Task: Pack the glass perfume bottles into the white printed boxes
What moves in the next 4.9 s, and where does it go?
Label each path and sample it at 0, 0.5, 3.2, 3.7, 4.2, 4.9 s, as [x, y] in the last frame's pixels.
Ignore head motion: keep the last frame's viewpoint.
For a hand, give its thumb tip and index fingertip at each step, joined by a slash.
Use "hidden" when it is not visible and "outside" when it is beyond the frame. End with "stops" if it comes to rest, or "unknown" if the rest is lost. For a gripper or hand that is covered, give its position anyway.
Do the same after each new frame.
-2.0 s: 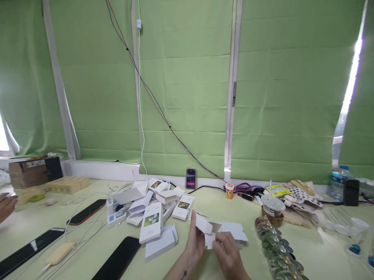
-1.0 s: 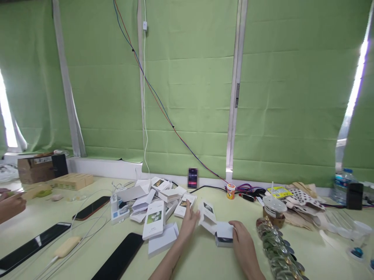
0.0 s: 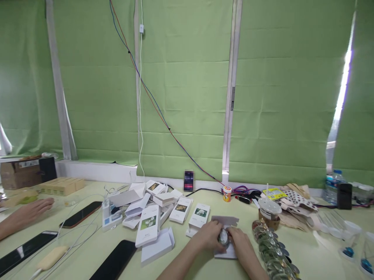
white cardboard inner tray: [226, 236] [225, 234] [181, 226] stops
left hand: [226, 251]/[227, 233] [218, 239]/[223, 223] [218, 258]/[222, 246] unknown

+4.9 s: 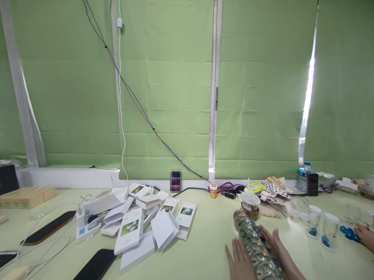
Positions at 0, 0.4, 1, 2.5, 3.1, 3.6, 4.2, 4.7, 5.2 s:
white printed box: [185, 216] [185, 216] [185, 216] [185, 216] [187, 216] [195, 230] [203, 236] [207, 220] [203, 222]
left hand: [248, 255]/[242, 240] [265, 271]/[242, 236] [229, 272]/[224, 250] [208, 254]/[204, 241] [200, 255]/[200, 235] [210, 268]/[213, 263] [192, 238]/[193, 240] [203, 259]/[195, 228] [195, 246]/[191, 240]

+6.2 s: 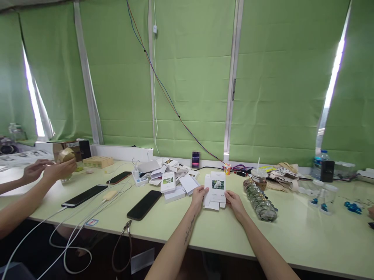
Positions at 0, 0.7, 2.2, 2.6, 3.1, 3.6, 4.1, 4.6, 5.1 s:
left hand: [208, 187]/[210, 188] [209, 187]/[211, 188] [210, 189]/[204, 177] [210, 189]/[205, 177] [210, 189]/[205, 177] [210, 188]/[206, 177] [211, 189]/[206, 180] [211, 189]/[210, 183] [211, 188]/[211, 185]

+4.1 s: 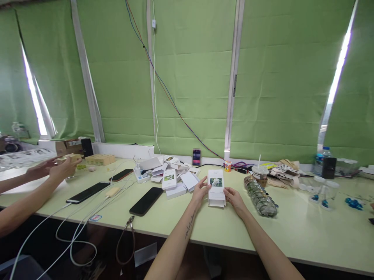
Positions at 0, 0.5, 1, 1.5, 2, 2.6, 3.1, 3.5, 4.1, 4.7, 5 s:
left hand: [212, 185]/[207, 176] [212, 186]/[211, 180] [212, 185]/[211, 182] [213, 187]/[211, 183] [211, 185]/[212, 184] [211, 184]/[213, 185] [211, 184]/[212, 184] [210, 184]/[212, 183] [217, 190]/[218, 187] [213, 185]/[207, 179] [213, 186]/[206, 174]
right hand: [223, 189]/[220, 188] [222, 190]/[219, 190] [222, 189]/[219, 191] [223, 189]/[219, 190] [223, 189]/[219, 190] [223, 189]/[220, 190] [224, 189]/[220, 190] [224, 188]/[220, 190] [223, 188]/[220, 187] [217, 199]/[216, 185] [220, 191]/[218, 187]

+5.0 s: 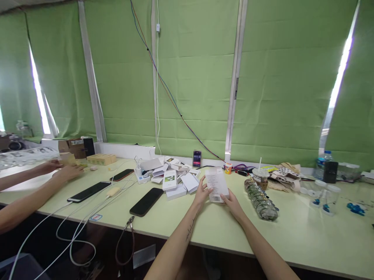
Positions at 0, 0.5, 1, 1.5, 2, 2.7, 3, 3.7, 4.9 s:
left hand: [214, 187]/[207, 176] [215, 188]/[210, 179] [209, 182]/[209, 179] [208, 181]/[209, 176] [217, 195]/[213, 177] [217, 194]/[213, 179] [217, 195]/[214, 180] [218, 195]/[213, 180] [220, 199]/[216, 181]
right hand: [221, 193]/[219, 189] [222, 193]/[222, 186] [223, 192]/[221, 185] [221, 198]/[219, 187] [228, 189]/[227, 187] [231, 186]/[226, 186] [228, 188]/[225, 187] [227, 188]/[226, 188] [226, 189]/[225, 183]

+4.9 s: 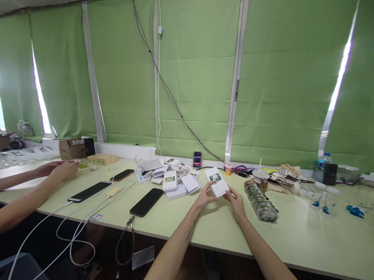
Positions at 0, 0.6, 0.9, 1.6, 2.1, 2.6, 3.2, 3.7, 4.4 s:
white printed box: [217, 183] [217, 183] [217, 183] [214, 182] [218, 191] [220, 194] [221, 195] stops
left hand: [220, 200]/[216, 182] [221, 201]/[216, 185] [220, 198]/[217, 186] [217, 192]/[214, 181] [216, 195]/[213, 183] [218, 195]/[214, 184] [215, 189]/[216, 185] [211, 185]/[214, 187] [215, 187]/[214, 190]

